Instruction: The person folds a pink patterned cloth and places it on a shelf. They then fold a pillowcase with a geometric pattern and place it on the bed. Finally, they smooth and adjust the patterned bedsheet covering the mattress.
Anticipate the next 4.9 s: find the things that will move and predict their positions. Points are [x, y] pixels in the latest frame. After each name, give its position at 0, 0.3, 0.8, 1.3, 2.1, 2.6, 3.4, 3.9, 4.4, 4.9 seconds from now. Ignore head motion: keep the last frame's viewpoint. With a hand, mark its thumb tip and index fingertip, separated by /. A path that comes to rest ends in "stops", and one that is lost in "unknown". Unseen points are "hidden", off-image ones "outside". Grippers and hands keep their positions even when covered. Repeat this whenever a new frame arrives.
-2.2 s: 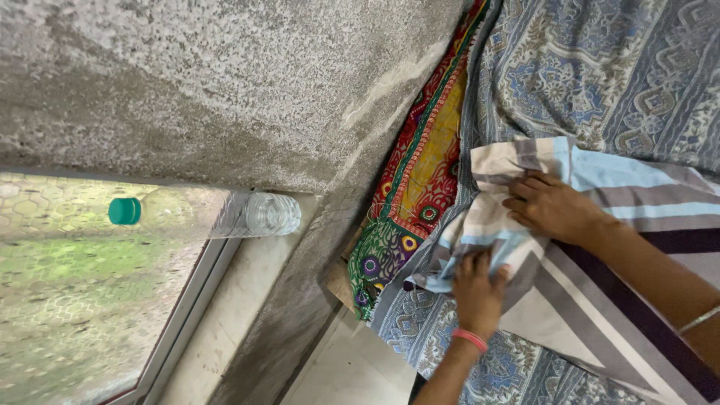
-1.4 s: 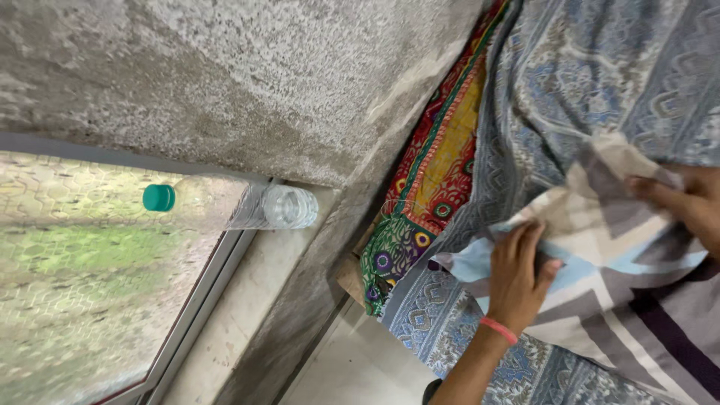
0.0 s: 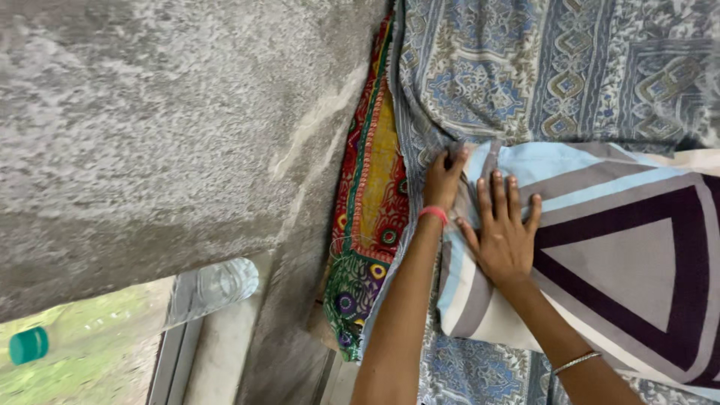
geometric pillow with grey and dark purple triangles: [658, 264] [670, 260] [663, 257] [654, 267] [690, 308] outside outside outside outside outside
left hand: [463, 151]/[460, 155] [449, 139]/[445, 145] [450, 189]/[434, 180] [478, 244]/[455, 231] [527, 293]/[512, 281] outside/[709, 341] outside outside outside outside
right hand: [461, 221]/[482, 181] [471, 215]/[505, 181] [480, 212]/[492, 178] unknown

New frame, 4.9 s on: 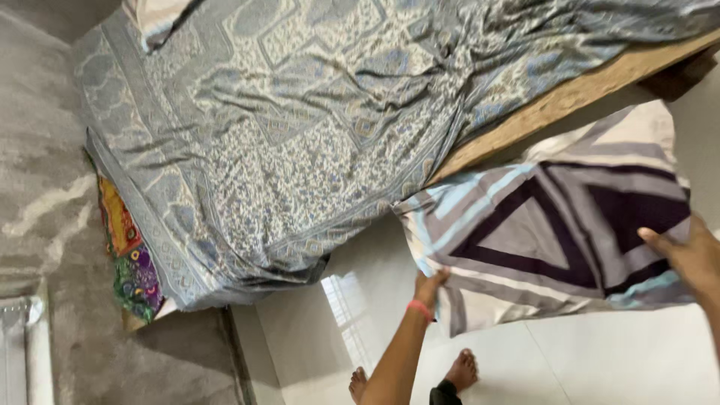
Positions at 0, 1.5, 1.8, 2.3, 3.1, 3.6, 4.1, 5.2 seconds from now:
geometric pillow with grey and dark purple triangles: [557, 231] [428, 248] [428, 248] hidden hidden hidden hidden hidden
geometric pillow with beige and light blue triangles: [160, 16] [160, 16] [160, 16] [160, 16] [160, 16] [160, 16] outside outside
left hand: [450, 270]/[438, 261] [286, 218]/[263, 170] [207, 197]/[179, 152] [167, 141]/[138, 96] [217, 20]/outside [253, 34]/outside [250, 36]/outside [264, 50]/[260, 41]
right hand: [640, 235]/[691, 220] [299, 208]/[298, 144] [218, 187]/[214, 125] [182, 135]/[173, 78] outside outside outside [258, 9]/outside

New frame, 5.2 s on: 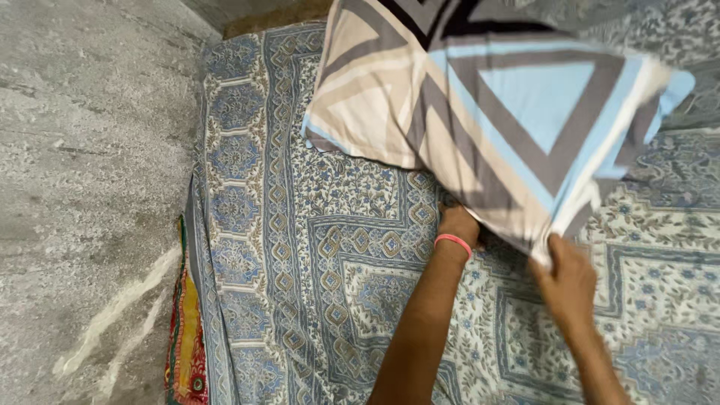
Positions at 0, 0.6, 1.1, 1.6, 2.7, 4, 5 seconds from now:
geometric pillow with beige and light blue triangles: [478, 113] [457, 128] [395, 307] outside [353, 372] [366, 385] [384, 387]
left hand: [478, 251]/[475, 216] [480, 245]/[472, 224] outside outside outside outside outside
right hand: [530, 254]/[546, 237] [513, 263]/[508, 256] outside outside outside/[393, 402] outside outside

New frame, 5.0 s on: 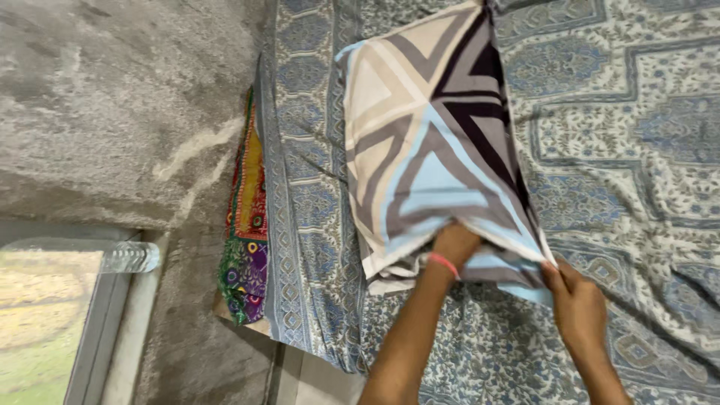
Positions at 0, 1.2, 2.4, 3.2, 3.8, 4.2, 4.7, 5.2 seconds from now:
geometric pillow with beige and light blue triangles: [436, 146] [426, 155] [437, 179] [426, 182] [432, 174] [438, 162] [432, 155] [426, 145]
left hand: [476, 240]/[479, 233] [402, 253]/[410, 236] [398, 309]/[406, 301] [384, 262]/[387, 266] [437, 279]/[424, 234] [434, 282]/[428, 236] [424, 264]/[424, 237] [390, 247]/[364, 243]
right hand: [548, 266]/[546, 268] [470, 262]/[467, 239] [432, 304]/[430, 291] [431, 253]/[435, 245] [439, 258]/[443, 239] [523, 243]/[528, 233] [443, 289]/[432, 254] [445, 279]/[426, 244]

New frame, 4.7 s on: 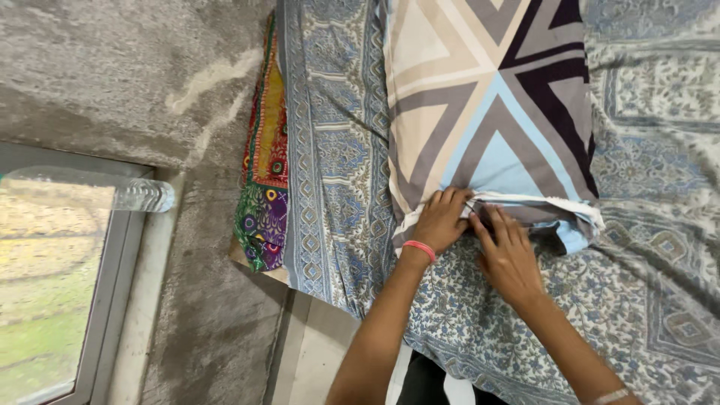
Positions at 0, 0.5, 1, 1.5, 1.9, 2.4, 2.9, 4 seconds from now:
geometric pillow with beige and light blue triangles: [493, 96] [484, 84] [483, 96] [490, 124] [490, 115] [486, 97] [487, 84] outside
left hand: [464, 221]/[469, 191] [426, 201]/[396, 195] [425, 253]/[438, 234] [414, 261]/[435, 232] [413, 259]/[438, 240] [410, 212]/[406, 213] [422, 201]/[409, 208] [402, 81]/[435, 89]
right hand: [486, 248]/[480, 210] [489, 238]/[472, 199] [499, 270]/[478, 242] [517, 269]/[493, 230] [566, 270]/[544, 234] [572, 206]/[586, 206] [510, 232]/[514, 207] outside

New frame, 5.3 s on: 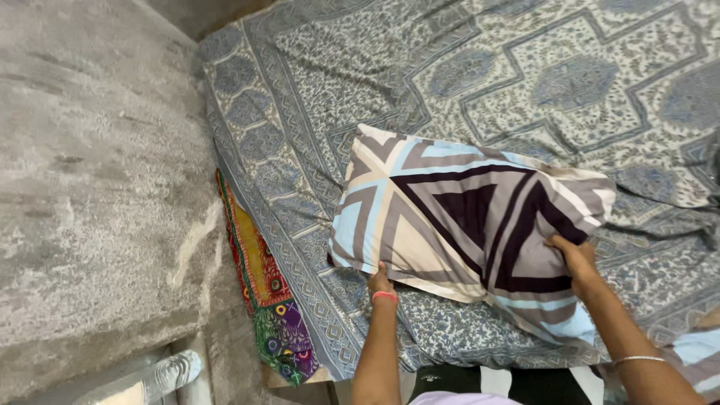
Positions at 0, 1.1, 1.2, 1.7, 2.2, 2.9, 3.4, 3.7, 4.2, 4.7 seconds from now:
geometric pillow with beige and light blue triangles: [472, 225] [670, 271] [705, 285] outside outside [718, 354] outside stops
left hand: [378, 256]/[378, 254] [529, 348]/[547, 324] [564, 365]/[582, 340] outside outside outside outside outside outside outside/[499, 396]
right hand: [548, 241]/[554, 234] outside outside outside outside outside outside outside outside [564, 379]/[552, 354]

